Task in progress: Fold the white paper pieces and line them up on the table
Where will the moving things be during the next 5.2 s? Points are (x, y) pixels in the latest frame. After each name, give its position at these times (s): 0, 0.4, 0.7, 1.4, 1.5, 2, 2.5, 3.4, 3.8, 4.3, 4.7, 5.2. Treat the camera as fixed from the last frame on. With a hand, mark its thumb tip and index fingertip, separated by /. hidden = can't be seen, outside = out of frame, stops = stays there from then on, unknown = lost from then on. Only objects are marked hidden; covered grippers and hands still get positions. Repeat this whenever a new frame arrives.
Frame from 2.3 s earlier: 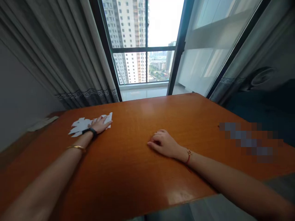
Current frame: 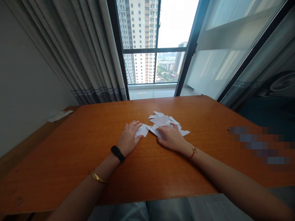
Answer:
stack of white paper airplanes: (156, 130) (148, 129) (138, 127) (156, 140) (158, 142) (154, 136) (144, 130) (149, 129) (154, 132) (156, 133) (158, 142) (162, 146)
left hand: (142, 135)/(144, 125) (154, 138)/(154, 136) (140, 128)/(143, 129) (155, 142)/(157, 144) (156, 145)/(157, 149) (154, 139)/(151, 138) (145, 133)/(144, 128) (152, 135)/(149, 128) (152, 137)/(160, 144) (156, 141)/(159, 150) (167, 164)/(161, 161) (167, 160)/(158, 167)
right hand: (157, 139)/(155, 132) (158, 135)/(155, 133) (160, 132)/(158, 131) (161, 137)/(159, 132) (162, 138)/(159, 132) (164, 122)/(168, 115) (173, 114)/(174, 114) (157, 131)/(159, 128) (155, 134)/(158, 145) (153, 138)/(156, 141) (151, 149)/(147, 151) (163, 165)/(149, 141)

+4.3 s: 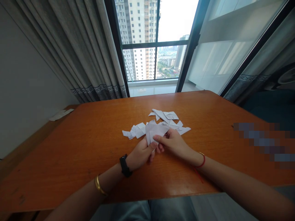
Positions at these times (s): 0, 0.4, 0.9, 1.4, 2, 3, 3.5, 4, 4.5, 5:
stack of white paper airplanes: (156, 131) (158, 140) (161, 145) (155, 137) (156, 140) (161, 130) (185, 98) (181, 100) stops
stack of long white paper boats: (160, 115) (160, 115) (160, 115) (160, 115) (160, 115) (160, 115) (160, 115) (160, 115) (158, 114) (154, 120)
left hand: (156, 140)/(159, 148) (168, 163)/(162, 159) (168, 160)/(159, 166) (162, 145)/(157, 153) (161, 146)/(162, 145) (153, 137)/(155, 143) (152, 139)/(153, 130) (152, 141)/(154, 134) (153, 141)/(156, 139) (156, 141)/(156, 132)
right hand: (154, 136)/(157, 139) (151, 148)/(147, 149) (163, 165)/(149, 139) (160, 140)/(155, 124) (159, 138)/(156, 131) (163, 128)/(167, 135) (189, 97)/(191, 101) (185, 98)/(193, 98) (159, 118)/(162, 113) (156, 124)/(157, 129)

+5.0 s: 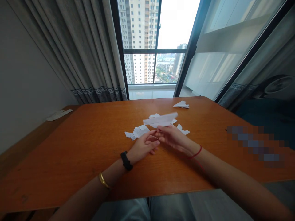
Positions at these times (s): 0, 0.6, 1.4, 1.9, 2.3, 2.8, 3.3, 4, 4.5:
stack of long white paper boats: (160, 121) (143, 124) (140, 124) (150, 129) (150, 129) (134, 122) (136, 123) (137, 123) (139, 124)
white paper butterfly: hidden hidden hidden hidden hidden hidden (165, 135) (172, 140) (172, 140)
left hand: (159, 141)/(158, 134) (139, 129)/(135, 129) (138, 126)/(135, 126) (148, 132)/(147, 128) (152, 133)/(151, 130) (132, 126)/(131, 124) (133, 126)/(132, 124) (135, 126)/(134, 124) (136, 127)/(135, 125)

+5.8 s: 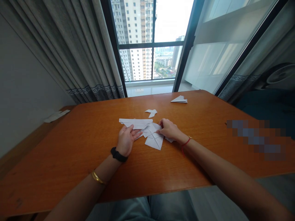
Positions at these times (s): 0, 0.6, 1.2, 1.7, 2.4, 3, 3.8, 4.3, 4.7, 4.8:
stack of long white paper boats: (136, 123) (131, 122) (132, 124) (147, 129) (145, 129) (148, 124) (146, 134) (159, 116) (182, 107) (183, 106)
left hand: (135, 125)/(133, 123) (131, 124)/(130, 122) (134, 124)/(133, 122) (150, 133)/(149, 132) (150, 133)/(149, 130) (148, 134)/(142, 121) (145, 138)/(142, 139) (145, 133)/(143, 123) (145, 135)/(145, 125) (145, 135)/(145, 126)
right hand: (157, 131)/(159, 127) (168, 112)/(170, 107) (160, 121)/(160, 123) (154, 128)/(150, 124) (154, 129)/(149, 125) (157, 124)/(156, 124) (154, 137)/(155, 136) (172, 111)/(174, 113) unknown

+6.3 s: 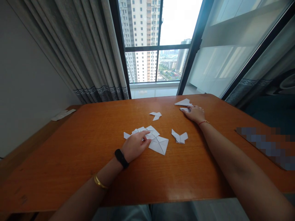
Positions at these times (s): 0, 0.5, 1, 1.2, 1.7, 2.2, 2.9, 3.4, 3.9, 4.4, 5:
stack of folded white paper squares: (152, 132) (152, 132) (152, 132) (148, 135) (143, 128) (142, 129) (148, 137) (160, 127) (159, 128) (161, 123) (150, 134)
left hand: (150, 139)/(151, 133) (150, 140)/(151, 134) (141, 131)/(143, 130) (141, 138)/(146, 130) (139, 126)/(141, 124) (138, 127)/(139, 125) (144, 127)/(148, 130) (142, 131)/(143, 128) (140, 145)/(144, 130) (144, 129)/(148, 129) (148, 131)/(151, 130)
right hand: (182, 110)/(188, 108) (182, 110)/(186, 109) (181, 109)/(181, 108) (158, 135)/(156, 127) (157, 147)/(158, 135) (164, 128)/(164, 126) (160, 143)/(151, 141) (163, 127)/(166, 130) (162, 127)/(161, 127) (166, 123)/(163, 131) (161, 132)/(158, 119)

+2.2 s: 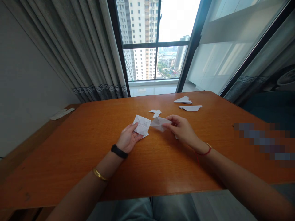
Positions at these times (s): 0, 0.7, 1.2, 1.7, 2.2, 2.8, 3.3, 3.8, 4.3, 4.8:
stack of folded white paper squares: (142, 125) (149, 133) (160, 123) (159, 124) (161, 119) (150, 130) (160, 120) (159, 122) (159, 124) (154, 129)
left hand: (138, 124)/(139, 122) (144, 124)/(148, 127) (142, 128)/(143, 125) (140, 141)/(144, 127) (144, 126)/(148, 126) (147, 128)/(151, 126) (138, 143)/(140, 125) (146, 141)/(143, 130) (145, 131)/(144, 132) (157, 142)/(160, 132)
right hand: (164, 124)/(163, 123) (160, 139)/(151, 137) (163, 123)/(165, 127) (162, 123)/(161, 123) (166, 119)/(163, 127) (161, 128)/(158, 116) (165, 119)/(169, 124) (164, 121)/(166, 123) (163, 124)/(166, 127) (157, 128)/(157, 129)

